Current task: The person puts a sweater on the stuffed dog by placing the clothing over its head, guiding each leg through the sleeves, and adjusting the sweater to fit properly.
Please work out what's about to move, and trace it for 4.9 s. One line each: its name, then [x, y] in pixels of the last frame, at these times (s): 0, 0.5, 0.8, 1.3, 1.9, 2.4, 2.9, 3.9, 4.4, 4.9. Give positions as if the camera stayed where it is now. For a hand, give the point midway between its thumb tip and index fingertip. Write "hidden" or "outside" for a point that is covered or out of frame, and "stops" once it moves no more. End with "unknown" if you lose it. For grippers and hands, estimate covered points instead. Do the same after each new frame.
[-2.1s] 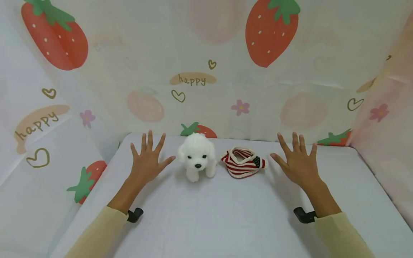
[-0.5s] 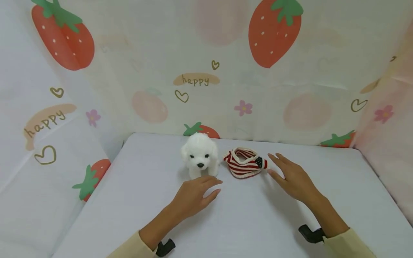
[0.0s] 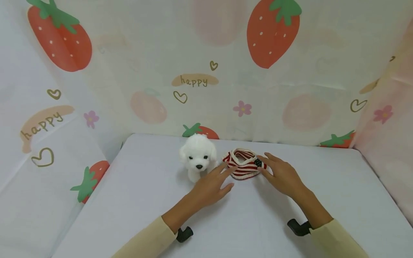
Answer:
red and white striped sweater: [244, 164] [245, 165] [247, 165] [249, 166] [253, 155] [234, 147] [206, 143] [205, 148] stops
left hand: [230, 173] [236, 161] [235, 160] [235, 160] [238, 154] [221, 148] [196, 145] [192, 143] [174, 127] [186, 140]
right hand: [253, 162] [249, 159] [252, 161] [255, 163] [263, 149] [247, 140] [219, 135] [213, 150] [211, 150] [210, 153]

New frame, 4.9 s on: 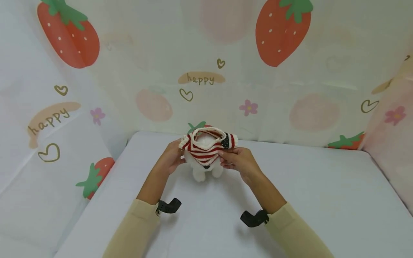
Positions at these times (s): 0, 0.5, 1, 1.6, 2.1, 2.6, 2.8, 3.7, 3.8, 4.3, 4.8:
red and white striped sweater: [207, 148] [207, 149] [206, 157] [204, 147] [209, 146] [212, 159] stops
left hand: [191, 138] [190, 141] [186, 151] [190, 151] [196, 157] [195, 159] [194, 156] [191, 154] [191, 155] [190, 158] [184, 146]
right hand: [216, 152] [218, 155] [220, 171] [205, 155] [201, 160] [200, 177] [199, 175] [222, 154] [223, 156] [222, 158] [231, 152]

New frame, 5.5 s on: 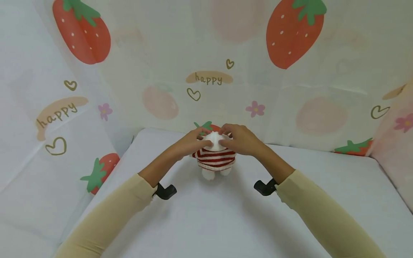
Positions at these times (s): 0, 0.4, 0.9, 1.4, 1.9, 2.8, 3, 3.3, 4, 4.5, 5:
white stuffed dog: [216, 154] [215, 155] [219, 154] [220, 155] [222, 154] [222, 155] [222, 155] [221, 154] [220, 157] [223, 160] [222, 155]
red and white striped sweater: [216, 159] [216, 160] [219, 165] [220, 167] [221, 169] [221, 169] [222, 169] [221, 166] [219, 170] [220, 177] [220, 174]
left hand: [209, 137] [208, 140] [207, 146] [205, 147] [206, 149] [207, 154] [207, 153] [206, 157] [222, 176] [220, 184] [201, 158]
right hand: [217, 138] [220, 138] [224, 143] [227, 152] [229, 150] [228, 156] [229, 154] [236, 142] [217, 142] [219, 141] [234, 151]

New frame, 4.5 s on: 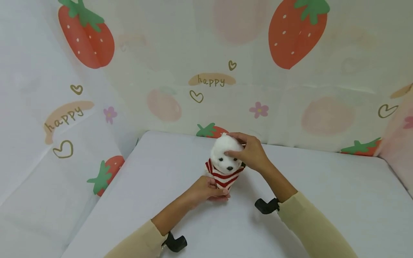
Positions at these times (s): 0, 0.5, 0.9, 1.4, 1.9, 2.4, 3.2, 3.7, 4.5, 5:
white stuffed dog: [225, 162] [224, 158] [224, 157] [225, 157] [230, 156] [242, 178] [248, 188] [247, 188] [248, 190] [244, 192]
red and white striped sweater: [224, 178] [223, 175] [223, 172] [223, 172] [231, 158] [242, 167] [245, 170] [245, 173] [241, 172] [238, 171]
left hand: [224, 185] [205, 159] [204, 155] [209, 158] [214, 158] [218, 169] [225, 177] [225, 171] [224, 169] [222, 167]
right hand: [222, 143] [237, 152] [237, 156] [235, 154] [241, 153] [253, 170] [257, 181] [256, 181] [240, 172] [233, 174]

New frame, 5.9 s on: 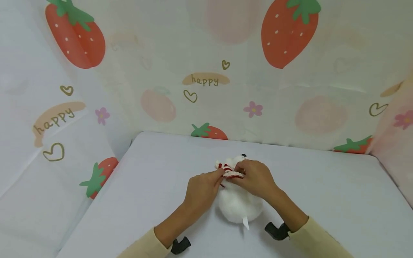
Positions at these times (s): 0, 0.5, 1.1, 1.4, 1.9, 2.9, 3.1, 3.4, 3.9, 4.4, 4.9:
white stuffed dog: [239, 193] [239, 196] [240, 195] [240, 193] [238, 192] [239, 192] [240, 192] [239, 190] [236, 189] stops
red and white striped sweater: [229, 173] [228, 174] [229, 176] [230, 177] [226, 176] [229, 178] [230, 179] [233, 180] [234, 180] stops
left hand: [220, 175] [223, 183] [223, 185] [214, 169] [213, 170] [220, 171] [218, 173] [218, 176] [220, 174] [230, 178] [232, 177]
right hand: [228, 176] [231, 172] [230, 175] [229, 176] [227, 169] [228, 171] [233, 172] [237, 174] [237, 169] [247, 179] [242, 175]

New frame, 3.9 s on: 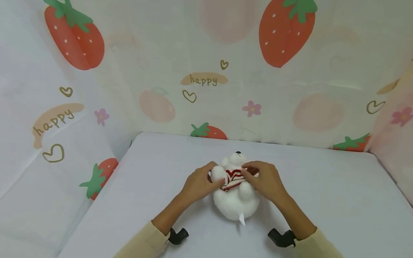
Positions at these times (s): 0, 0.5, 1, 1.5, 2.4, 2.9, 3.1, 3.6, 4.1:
white stuffed dog: [236, 188] [232, 187] [232, 187] [234, 187] [230, 193] [233, 196] [236, 197] [236, 200] [236, 201]
red and white striped sweater: [234, 178] [235, 176] [235, 176] [240, 178] [240, 181] [248, 180] [250, 178] stops
left hand: [219, 173] [229, 177] [232, 176] [232, 176] [235, 179] [240, 183] [240, 187] [241, 192] [241, 194]
right hand: [237, 168] [247, 178] [242, 174] [251, 176] [238, 185] [243, 178] [248, 176] [250, 174] [252, 178]

